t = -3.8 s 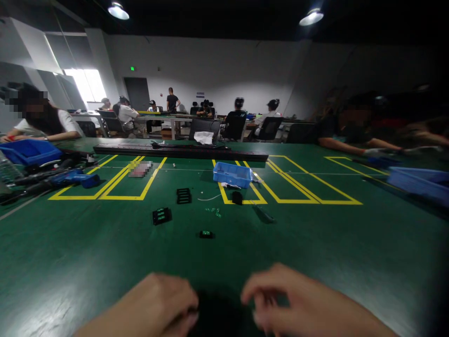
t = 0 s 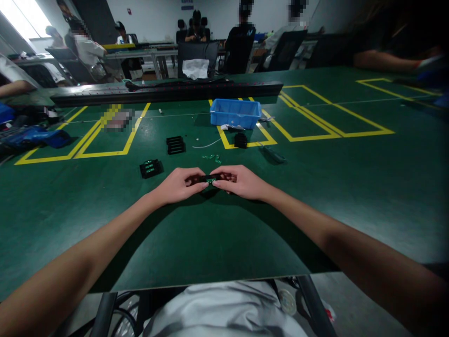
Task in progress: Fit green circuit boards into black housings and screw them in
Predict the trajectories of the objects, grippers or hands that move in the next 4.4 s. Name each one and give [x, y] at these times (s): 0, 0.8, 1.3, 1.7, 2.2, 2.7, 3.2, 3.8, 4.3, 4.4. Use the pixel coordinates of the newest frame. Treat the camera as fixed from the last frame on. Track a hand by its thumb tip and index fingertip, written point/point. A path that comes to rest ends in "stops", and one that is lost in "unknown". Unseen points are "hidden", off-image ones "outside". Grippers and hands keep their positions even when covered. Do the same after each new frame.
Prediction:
black housing with green circuit board: [210, 180] [208, 177] [205, 168] stops
left hand: [208, 186]/[207, 183] [209, 182]/[205, 181] [205, 173]/[202, 176] [205, 175]/[201, 178] stops
right hand: [213, 185]/[208, 180] [211, 181]/[208, 177] [207, 176]/[204, 172] stops

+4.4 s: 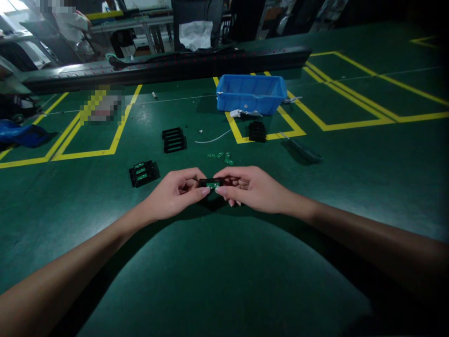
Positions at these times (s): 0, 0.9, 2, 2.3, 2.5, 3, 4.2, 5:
black housing with green circuit board: [212, 184] [212, 184] [213, 185] [213, 186] [213, 186] [213, 186] [213, 186] [216, 194]
left hand: [211, 191]/[205, 193] [211, 192]/[206, 193] [211, 193]/[206, 194] [212, 195]/[207, 194] [212, 195]/[207, 194] [212, 196]/[207, 195] [213, 198]/[209, 194] [216, 210]/[204, 208]

